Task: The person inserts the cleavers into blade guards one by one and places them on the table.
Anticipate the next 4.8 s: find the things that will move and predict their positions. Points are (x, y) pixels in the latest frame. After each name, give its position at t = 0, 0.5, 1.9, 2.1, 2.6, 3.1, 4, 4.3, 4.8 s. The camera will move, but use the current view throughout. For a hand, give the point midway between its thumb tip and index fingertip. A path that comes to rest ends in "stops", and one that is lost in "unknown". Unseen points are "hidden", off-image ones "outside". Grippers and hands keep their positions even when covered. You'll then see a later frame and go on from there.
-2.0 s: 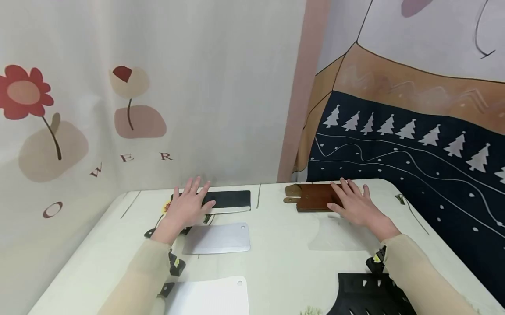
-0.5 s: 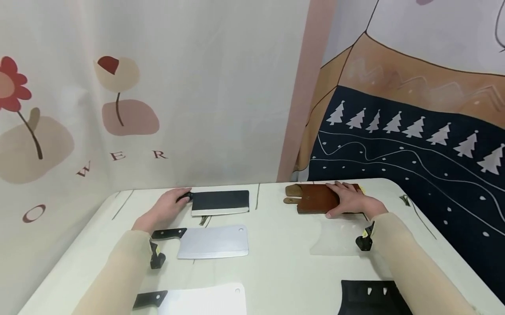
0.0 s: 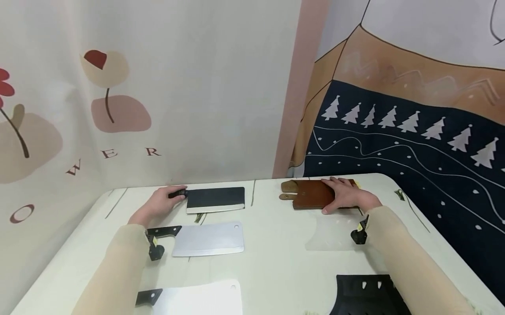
dark-bladed cleaver: (209, 199) (209, 199) (228, 194) (235, 195) (242, 198) (246, 199) (254, 199) stops
brown leather sheath: (316, 194) (315, 195) (313, 196) (309, 195) (306, 197) (300, 197) (290, 200) (288, 199) (284, 199)
left hand: (178, 192) (176, 195) (192, 191) (197, 191) (205, 193) (212, 193) (223, 194) (224, 193) (227, 192)
right hand: (316, 196) (316, 196) (313, 196) (309, 196) (305, 196) (298, 196) (288, 198) (284, 198) (281, 199)

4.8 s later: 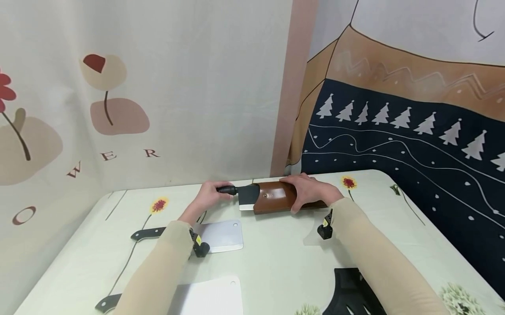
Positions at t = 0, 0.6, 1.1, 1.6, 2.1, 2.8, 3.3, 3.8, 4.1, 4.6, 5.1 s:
dark-bladed cleaver: (250, 195) (247, 192) (244, 190) stops
brown leather sheath: (282, 197) (276, 198) (273, 197) (270, 195) (271, 195) (276, 194) stops
left hand: (226, 192) (231, 191) (233, 190) (234, 189) (231, 190) (189, 205) (161, 224) (158, 228) (159, 228) (151, 230) (151, 234)
right hand: (278, 197) (272, 197) (269, 196) (266, 194) (268, 195) (309, 196) (327, 216) (332, 223) (331, 225) stops

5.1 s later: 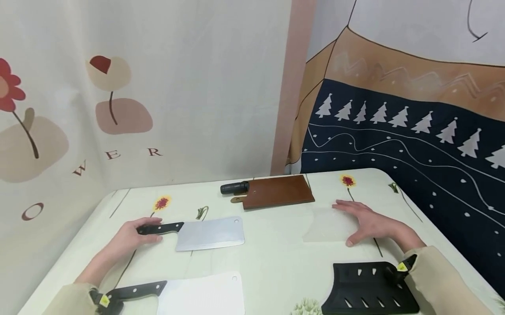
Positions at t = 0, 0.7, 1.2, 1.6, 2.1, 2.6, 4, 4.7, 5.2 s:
silver cleaver with black handle: (198, 234) (198, 234) (197, 233) (195, 236) (198, 234) (205, 232) (218, 222) (231, 215) (233, 217)
translucent white blade guard: (335, 225) (335, 225) (334, 225) (333, 225) (333, 223) (325, 220) (310, 228) (304, 230) (301, 232)
left hand: (154, 230) (157, 233) (155, 231) (149, 236) (151, 234) (158, 231) (174, 225) (185, 218) (188, 220)
right hand: (331, 225) (330, 226) (331, 226) (332, 225) (333, 223) (322, 219) (308, 226) (300, 228) (300, 230)

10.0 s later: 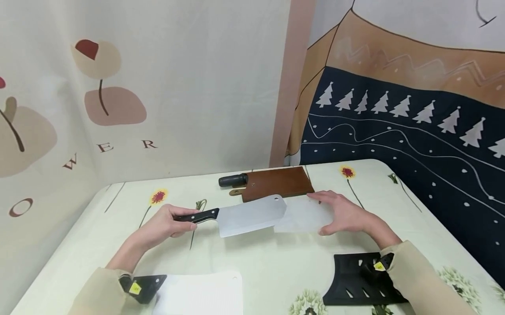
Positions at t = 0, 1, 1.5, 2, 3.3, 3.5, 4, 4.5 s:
silver cleaver with black handle: (238, 218) (240, 223) (237, 224) (238, 216) (238, 220) (239, 221) (239, 230) (238, 231)
left hand: (191, 222) (195, 226) (194, 222) (194, 218) (194, 225) (195, 225) (194, 230) (198, 230)
right hand: (305, 215) (308, 219) (304, 220) (299, 214) (300, 215) (300, 215) (302, 220) (298, 223)

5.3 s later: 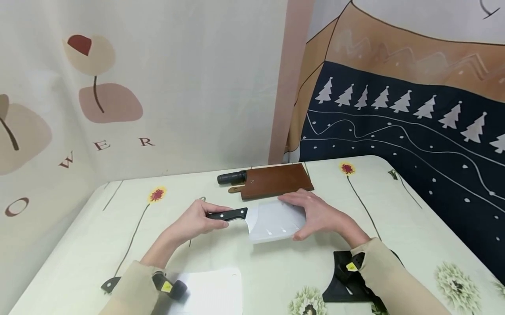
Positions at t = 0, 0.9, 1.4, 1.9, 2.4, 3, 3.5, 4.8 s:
silver cleaver with black handle: (264, 220) (265, 218) (266, 218) (266, 218) (277, 217) stops
silver cleaver with black handle: (194, 290) (194, 290) (194, 290) (194, 290) (194, 290) (194, 290) (185, 294) (228, 251)
black slotted blade guard: (348, 283) (348, 283) (348, 283) (348, 283) (348, 283) (348, 283) (348, 283) (346, 252)
left hand: (223, 220) (223, 218) (210, 218) (207, 219) (179, 239) (141, 274) (138, 282) (178, 253)
right hand: (278, 218) (279, 217) (278, 216) (279, 216) (297, 218) (348, 268) (353, 276) (320, 234)

